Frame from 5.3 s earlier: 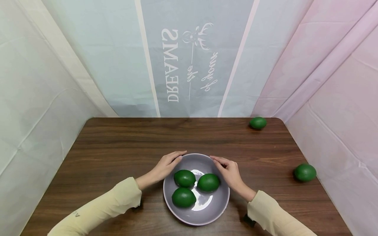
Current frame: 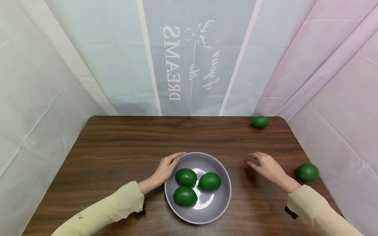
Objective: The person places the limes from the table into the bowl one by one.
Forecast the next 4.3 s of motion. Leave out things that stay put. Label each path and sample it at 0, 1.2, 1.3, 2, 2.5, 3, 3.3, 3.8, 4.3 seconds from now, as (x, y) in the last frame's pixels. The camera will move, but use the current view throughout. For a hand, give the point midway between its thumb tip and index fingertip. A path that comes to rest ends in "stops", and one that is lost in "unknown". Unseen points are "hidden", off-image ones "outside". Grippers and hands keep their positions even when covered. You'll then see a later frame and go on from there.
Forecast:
right hand: (252, 160) (267, 154) (269, 154) (277, 153) (284, 151) (291, 151) (294, 152) (298, 155) (300, 157)

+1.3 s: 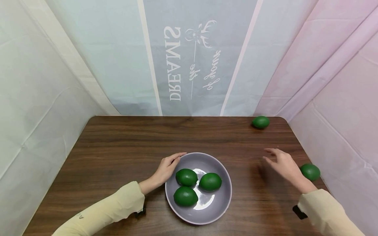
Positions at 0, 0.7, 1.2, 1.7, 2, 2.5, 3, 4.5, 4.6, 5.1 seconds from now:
right hand: (269, 154) (278, 153) (285, 151) (292, 151) (295, 153) (299, 155) (301, 158) (312, 163) (313, 163) (313, 167)

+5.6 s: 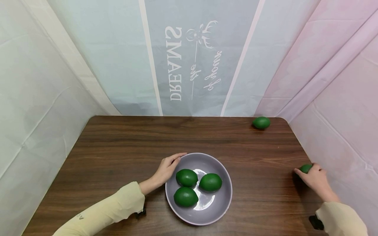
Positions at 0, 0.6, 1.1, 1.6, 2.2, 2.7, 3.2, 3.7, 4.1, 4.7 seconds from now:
green lime: (307, 170) (307, 170) (305, 168) (302, 165) (298, 162) (295, 159) (292, 157) (290, 156) (287, 156) (282, 155)
right hand: (313, 167) (313, 168) (311, 166) (307, 163) (302, 160) (299, 157) (296, 156) (293, 155) (290, 154) (286, 152)

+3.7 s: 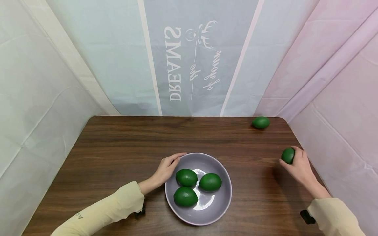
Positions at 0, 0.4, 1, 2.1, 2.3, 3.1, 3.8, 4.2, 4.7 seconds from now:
green lime: (289, 156) (286, 155) (282, 154) (276, 153) (274, 153) (267, 153) (261, 153) (258, 154) (253, 155)
right hand: (293, 155) (289, 154) (285, 152) (278, 150) (276, 150) (268, 151) (262, 151) (257, 152) (253, 153)

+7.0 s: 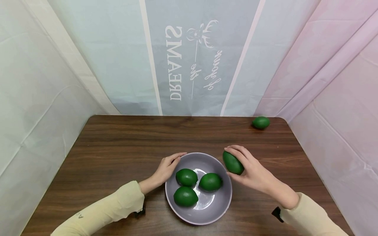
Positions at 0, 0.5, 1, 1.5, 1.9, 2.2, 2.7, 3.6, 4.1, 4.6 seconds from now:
green lime: (234, 163) (230, 166) (227, 169) (223, 173) (222, 177) (220, 180) (218, 183) (216, 187) (215, 190) (214, 191)
right hand: (229, 162) (226, 166) (224, 172) (219, 178) (219, 181) (217, 184) (214, 190) (212, 196) stops

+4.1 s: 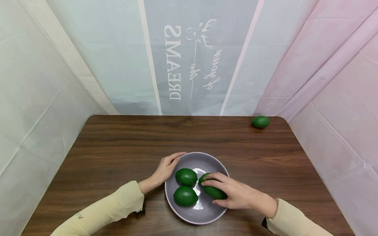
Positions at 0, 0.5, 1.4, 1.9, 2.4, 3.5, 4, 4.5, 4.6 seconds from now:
green lime: (215, 189) (214, 191) (208, 195) stops
right hand: (211, 197) (210, 198) (208, 196) (211, 191) (215, 184) (225, 166) (228, 161) (233, 157) (233, 157)

